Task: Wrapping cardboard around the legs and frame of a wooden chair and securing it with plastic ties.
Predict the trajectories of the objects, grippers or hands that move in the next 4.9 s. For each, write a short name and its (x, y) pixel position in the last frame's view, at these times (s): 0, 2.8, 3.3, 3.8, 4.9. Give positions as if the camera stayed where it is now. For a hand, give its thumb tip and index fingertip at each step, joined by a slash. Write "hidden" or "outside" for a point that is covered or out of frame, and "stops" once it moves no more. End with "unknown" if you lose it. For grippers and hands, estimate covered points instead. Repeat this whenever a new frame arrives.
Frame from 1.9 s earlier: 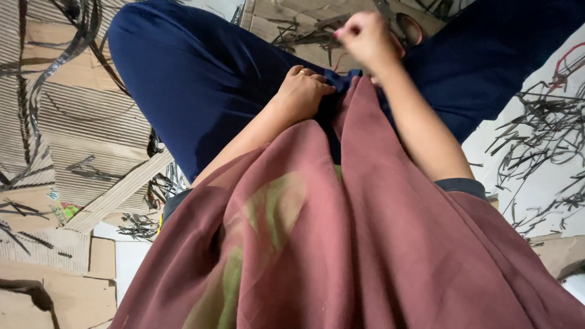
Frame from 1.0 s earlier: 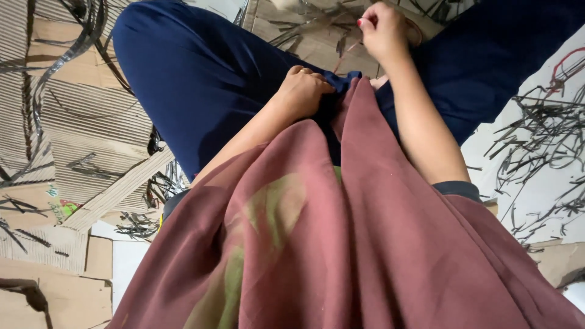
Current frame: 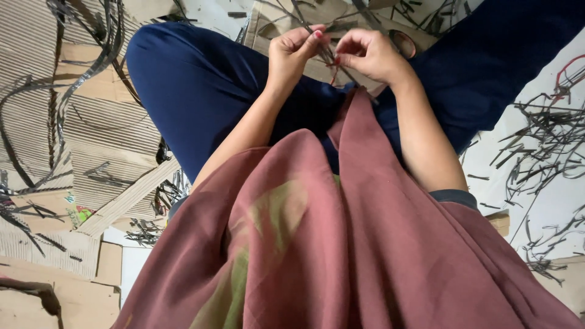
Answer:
thin black plastic tie: (320, 44) outside outside outside outside
left hand: (320, 36)/(324, 29) outside outside outside (361, 2)/outside

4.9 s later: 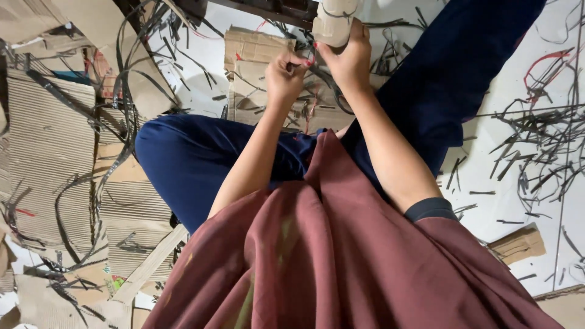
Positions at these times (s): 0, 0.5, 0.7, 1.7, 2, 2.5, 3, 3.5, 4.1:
thin black plastic tie: (315, 60) (320, 64) (322, 65) (321, 49) (336, 52) (327, 51) (321, 53) (322, 46) (317, 54)
left hand: (306, 67)/(304, 66) (314, 71)/(315, 68) (317, 71)/(316, 69) (316, 48)/(320, 45) (316, 50)/(320, 48) (329, 52)/(329, 46) (323, 59)/(325, 51) (317, 49)/(316, 52) (300, 53)/(303, 48)
right hand: (321, 43)/(342, 21) (321, 55)/(337, 45) (320, 62)/(314, 49) (327, 51)/(325, 41) (353, 58)/(353, 54) (328, 61)/(322, 58) (321, 55)/(324, 49) (328, 52)/(325, 51) (333, 56)/(328, 56)

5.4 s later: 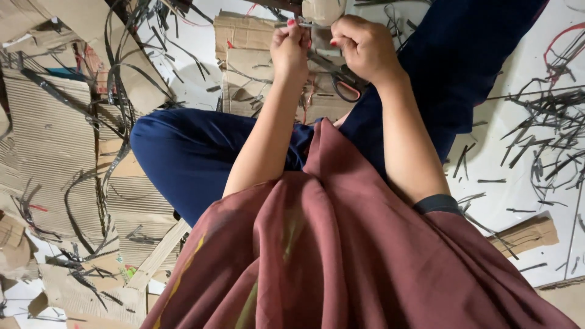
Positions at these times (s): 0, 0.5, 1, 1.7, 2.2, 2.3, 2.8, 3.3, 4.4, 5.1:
thin black plastic tie: (318, 27) (331, 37) (331, 41) (325, 39) (324, 30) (326, 30) (321, 23) (325, 25) (328, 32) (334, 29)
left hand: (291, 24)/(294, 30) (316, 35)/(320, 34) (326, 48)/(327, 39) (325, 47)/(330, 34) (323, 38)/(323, 33) (323, 37)/(320, 32) (317, 28)/(313, 20) (320, 30)/(312, 19) (320, 38)/(325, 37) (312, 32)/(315, 33)
right hand: (338, 38)/(336, 39) (338, 44)/(337, 44) (334, 51)/(336, 45) (323, 43)/(324, 44) (329, 34)/(332, 28) (330, 37)/(332, 32) (327, 40)/(322, 27) (330, 43)/(324, 31) (334, 40)/(332, 37) (352, 33)/(353, 32)

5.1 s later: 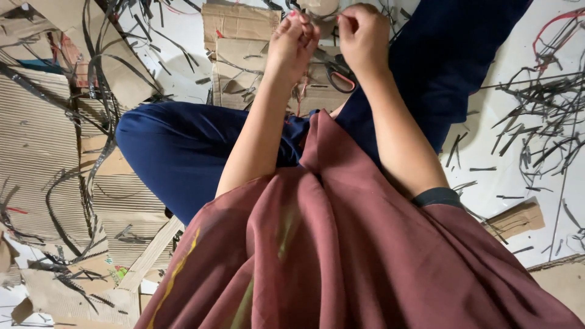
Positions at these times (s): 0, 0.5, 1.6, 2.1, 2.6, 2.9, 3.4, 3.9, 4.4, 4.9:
scissors with black and red handles: (333, 69) (329, 61) (343, 73) (327, 65) (340, 68) (301, 91) (295, 107) stops
thin black plastic tie: (322, 16) hidden (306, 36) (302, 39) (298, 47) (248, 80) (258, 74) (258, 73) (253, 55) (256, 68)
left hand: (299, 20)/(301, 20) (312, 28)/(318, 36) (298, 45)/(305, 45) (297, 45)/(303, 44) (286, 56)/(297, 48) (239, 88)/(246, 85) (251, 93)/(253, 87) (259, 82)/(256, 75) (232, 63)/(238, 61) (245, 70)/(247, 70)
right hand: (340, 20)/(341, 19) (343, 66)/(347, 63) (369, 113)/(355, 103) (358, 78)/(345, 96) (363, 73)/(353, 95) (323, 109)/(324, 100) (274, 82)/(267, 72) (260, 72)/(259, 72) (277, 53)/(276, 53) (282, 85)/(275, 66)

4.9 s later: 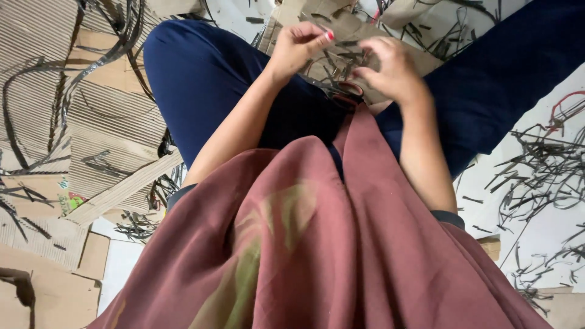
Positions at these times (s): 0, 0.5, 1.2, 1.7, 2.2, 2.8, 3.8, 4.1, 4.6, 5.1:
dark wooden chair partly wrapped in cardboard: (402, 11) (402, 11) outside outside outside outside outside outside outside outside
large creased cardboard sheet: (340, 53) (340, 53) (340, 53) (340, 53) (357, 92) (355, 107) (384, 84) (385, 98) (365, 99) (383, 83)
thin black plastic tie: (340, 42) (353, 61) hidden hidden hidden hidden hidden hidden hidden hidden
left hand: (328, 39)/(330, 40) (336, 59)/(335, 61) (355, 63)/(358, 53) (326, 15)/outside (314, 108)/(325, 106) (326, 119)/(331, 117) (308, 60)/(280, 21) (326, 94)/(295, 36) (302, 81)/(284, 75) (312, 57)/(300, 52)
right hand: (358, 71)/(362, 49) (378, 68)/(371, 67) (407, 29)/(422, 25) (407, 26)/(441, 9) (412, 36)/(438, 6) (303, 56)/(324, 30) (502, 39)/(503, 22) outside outside (515, 43)/(522, 36)

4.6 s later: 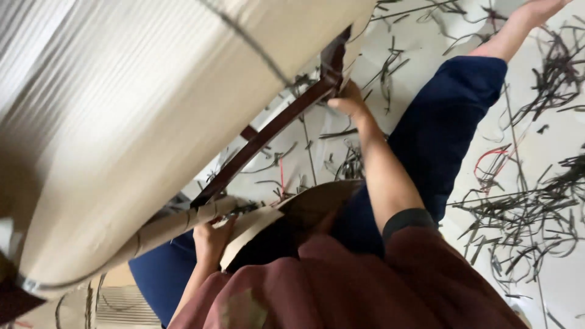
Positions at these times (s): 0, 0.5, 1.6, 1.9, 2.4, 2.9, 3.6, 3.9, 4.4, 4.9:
dark wooden chair partly wrapped in cardboard: (229, 114) (281, 115) (302, 75) (280, 73) stops
large creased cardboard sheet: (288, 208) (296, 193) (284, 168) (280, 176) stops
rectangular cardboard strip: (122, 172) (122, 172) (122, 172) (122, 172) (122, 172) (122, 172) (146, 155) (141, 162) (155, 239) (140, 262)
left hand: (235, 218)/(223, 220) (237, 200)/(230, 200) (244, 163)/(244, 164) (243, 161)/(246, 174) (270, 170)/(266, 164) (322, 217)/(326, 209) (193, 169)/(192, 172) (205, 177)/(204, 171) (205, 219)/(199, 217) (186, 233)/(192, 214)
right hand: (327, 104)/(333, 88) (359, 133)/(361, 127) (337, 155)/(354, 144) (308, 197)/(313, 178) (311, 178)/(319, 193) (300, 201)/(311, 206) (294, 208)/(301, 212) (300, 204)/(306, 209) (255, 208)/(252, 180) (267, 243)/(254, 182)

